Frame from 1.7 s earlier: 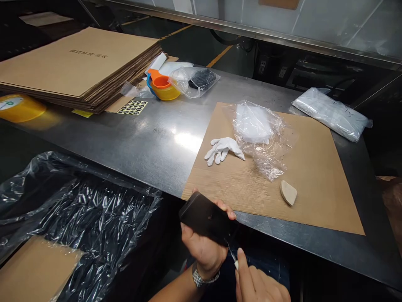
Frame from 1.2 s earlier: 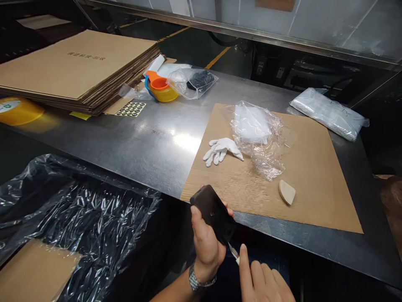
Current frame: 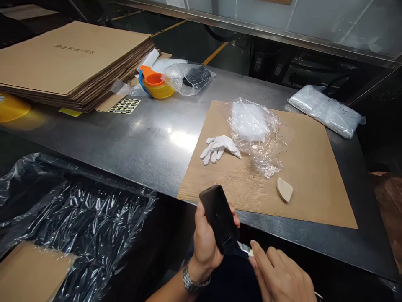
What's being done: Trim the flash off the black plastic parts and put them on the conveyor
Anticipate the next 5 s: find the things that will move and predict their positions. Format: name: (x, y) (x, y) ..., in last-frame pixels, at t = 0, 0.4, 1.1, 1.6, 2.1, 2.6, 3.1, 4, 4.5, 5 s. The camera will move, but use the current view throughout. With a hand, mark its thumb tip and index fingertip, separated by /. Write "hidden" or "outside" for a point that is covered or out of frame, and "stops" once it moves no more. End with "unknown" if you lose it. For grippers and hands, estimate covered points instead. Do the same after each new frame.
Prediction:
black plastic shell: (219, 218) (221, 218) (226, 220) (229, 216) (236, 219) (232, 212) (247, 244) (252, 256) (249, 247) (247, 230)
cream-handled trimming knife: (252, 254) (253, 252) (254, 251) (253, 282) (309, 195) (316, 211) stops
left hand: (203, 199)/(224, 193) (207, 196)/(230, 205) (214, 197)/(237, 210) (215, 193)/(240, 203) (226, 194)/(247, 209) (223, 192)/(243, 203) (247, 211)/(268, 227) (246, 219)/(269, 259) (244, 214)/(261, 232) (238, 203)/(264, 233)
right hand: (256, 259)/(253, 242) (256, 257)/(254, 240) (257, 255)/(261, 265) (248, 257)/(247, 289) (310, 199)/(308, 196) (255, 272)/(252, 269) (242, 279)/(248, 258) (269, 217)/(262, 212) (257, 235)/(258, 209) (258, 251)/(261, 206)

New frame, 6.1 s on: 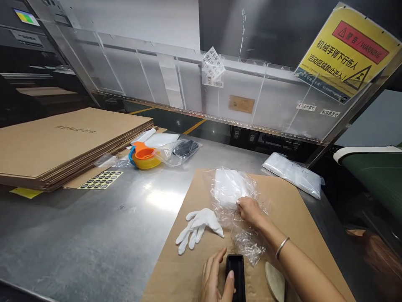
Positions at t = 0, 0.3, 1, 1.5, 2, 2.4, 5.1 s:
black plastic shell: (236, 278) (236, 280) (236, 285) outside outside outside hidden
small clear plastic bag: hidden (233, 195) (240, 220) (238, 245) (244, 269) (246, 272) hidden
left hand: (227, 270)/(225, 250) (240, 244)/(244, 226) (242, 224)/(241, 236) (223, 256)/(230, 254) (226, 282)/(231, 283) outside unknown
right hand: (234, 208)/(235, 204) (235, 207)/(236, 203) (248, 225)/(253, 231) (244, 290)/(246, 278) outside outside outside

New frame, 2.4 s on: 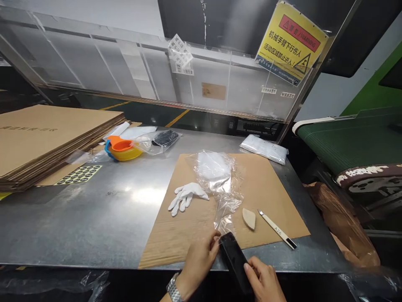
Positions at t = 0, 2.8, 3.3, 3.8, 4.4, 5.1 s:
black plastic shell: hidden outside (336, 177) (231, 230) (218, 273) (212, 288)
beige wedge-shaped polishing block: (249, 219) hidden hidden (249, 215) (202, 283) (218, 269)
right hand: (244, 264)/(249, 280) outside unknown

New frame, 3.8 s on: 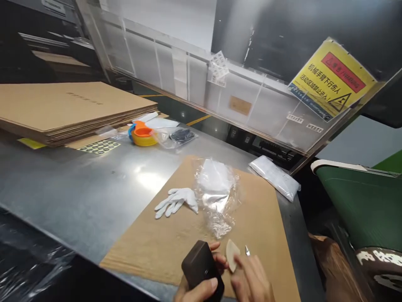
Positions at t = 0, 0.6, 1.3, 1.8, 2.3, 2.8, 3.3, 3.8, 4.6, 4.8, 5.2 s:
black plastic shell: (203, 272) outside outside outside outside outside outside outside outside outside outside
beige wedge-shaped polishing block: (232, 255) outside outside outside outside outside outside outside (219, 264) stops
left hand: (210, 280)/(213, 246) outside outside outside/(185, 268) (166, 269)/(197, 265) (177, 290)/outside (177, 270)/(198, 272) (169, 266)/(176, 296) (168, 286)/(180, 294) (162, 281)/outside outside
right hand: (225, 270)/(228, 249) outside outside outside/(185, 296) outside outside outside outside outside/(193, 291) outside/(187, 299) outside

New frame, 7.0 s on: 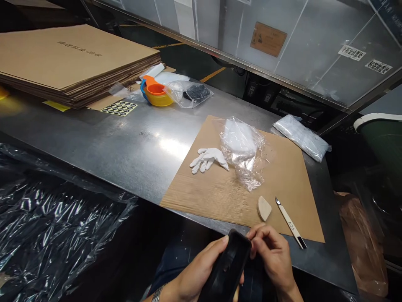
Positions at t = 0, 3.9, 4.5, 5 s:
black plastic shell: (227, 268) (199, 224) (204, 228) (205, 228)
cream-handled trimming knife: (290, 223) (235, 254) (233, 265) (233, 266)
left hand: (228, 233)/(243, 262) (182, 207)/(187, 194) (190, 205)/(198, 190) (191, 207)/(199, 191)
right hand: (257, 235)/(255, 242) (243, 263)/(236, 254) (235, 270)/(234, 251) (236, 271)/(234, 253)

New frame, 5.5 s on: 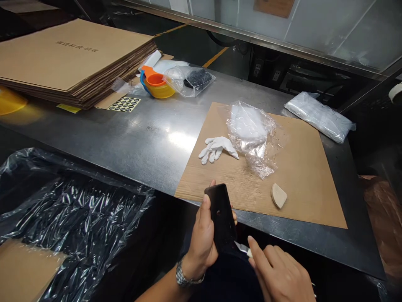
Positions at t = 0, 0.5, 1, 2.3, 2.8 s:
black plastic shell: (221, 217) (224, 219) (228, 217) (247, 241) (254, 262)
cream-handled trimming knife: (251, 254) (252, 251) (253, 252) (310, 214) (310, 214)
left hand: (209, 194)/(213, 183) (214, 194)/(219, 184) (218, 198)/(220, 184) (248, 211)/(266, 226) (250, 221)/(272, 261)
right hand: (255, 258)/(251, 239) (260, 254)/(254, 251) (253, 252)/(255, 266) (239, 267)/(236, 251) (263, 220)/(256, 222)

